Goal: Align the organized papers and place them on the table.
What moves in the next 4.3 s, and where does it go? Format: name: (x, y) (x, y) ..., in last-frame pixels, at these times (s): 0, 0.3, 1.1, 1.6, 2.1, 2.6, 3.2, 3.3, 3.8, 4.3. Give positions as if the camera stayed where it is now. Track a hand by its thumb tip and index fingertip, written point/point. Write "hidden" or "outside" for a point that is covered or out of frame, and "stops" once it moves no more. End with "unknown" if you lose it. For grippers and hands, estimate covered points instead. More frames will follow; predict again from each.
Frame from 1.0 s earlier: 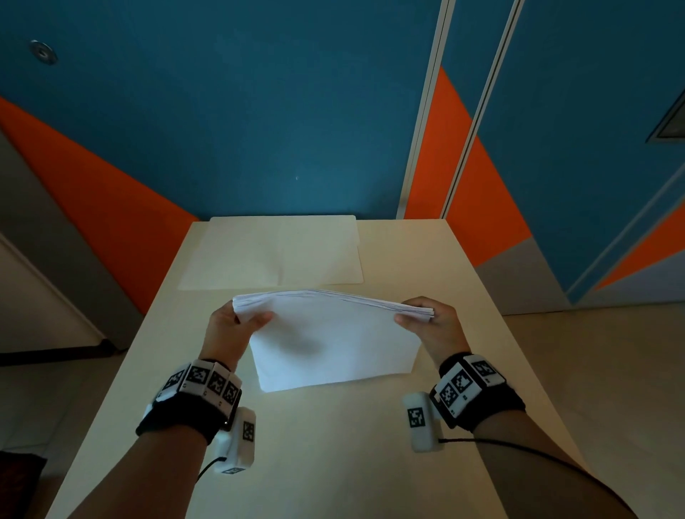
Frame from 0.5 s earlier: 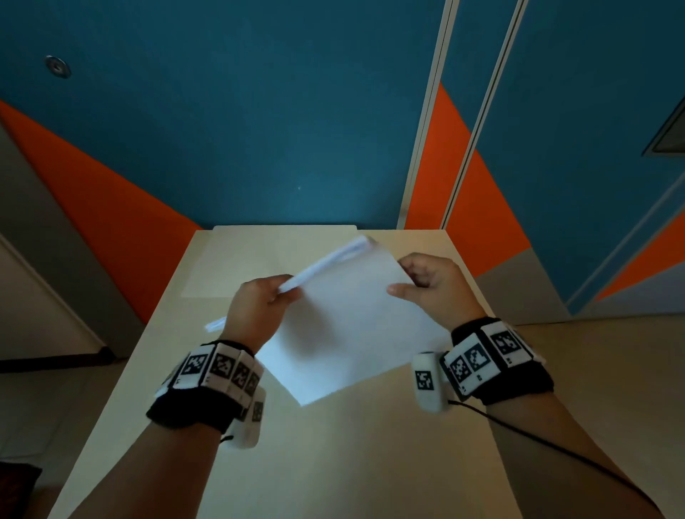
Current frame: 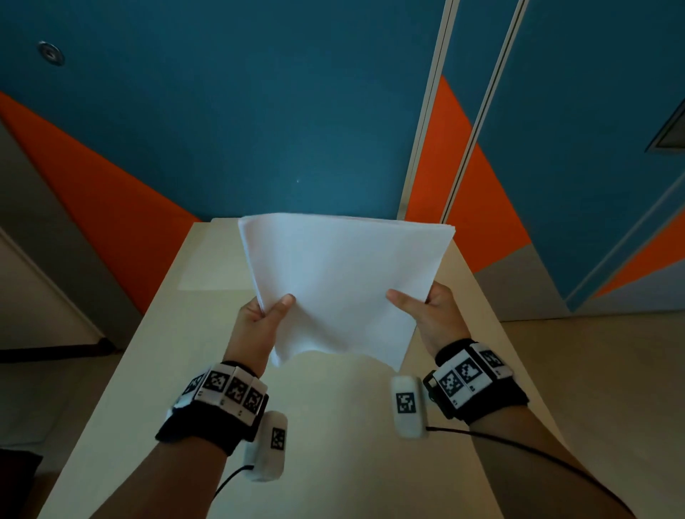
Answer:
stack of white papers: (342, 287) (349, 325) (350, 324) (350, 312) (354, 307) (325, 295) (323, 256) (323, 258) (327, 271) (338, 289)
open cream paper folder: (227, 255) (227, 255) (227, 255) (227, 255) (227, 255) (227, 255) (227, 255) (227, 255) (252, 214) (260, 238)
left hand: (289, 298)/(298, 300) (304, 322)/(295, 296) (296, 289)/(303, 286) (295, 322)/(306, 316) (304, 313)/(311, 302) (283, 305)/(287, 299) (215, 279)/(200, 281) (208, 278)/(181, 280) (207, 273)/(171, 284) (194, 315)/(191, 311)
right hand: (388, 293)/(386, 277) (389, 324)/(392, 306) (396, 294)/(398, 289) (393, 316)/(388, 310) (389, 303)/(385, 298) (369, 313)/(364, 300) (356, 272)/(354, 271) (353, 275)/(352, 274) (359, 290)/(355, 283) (375, 310)/(369, 300)

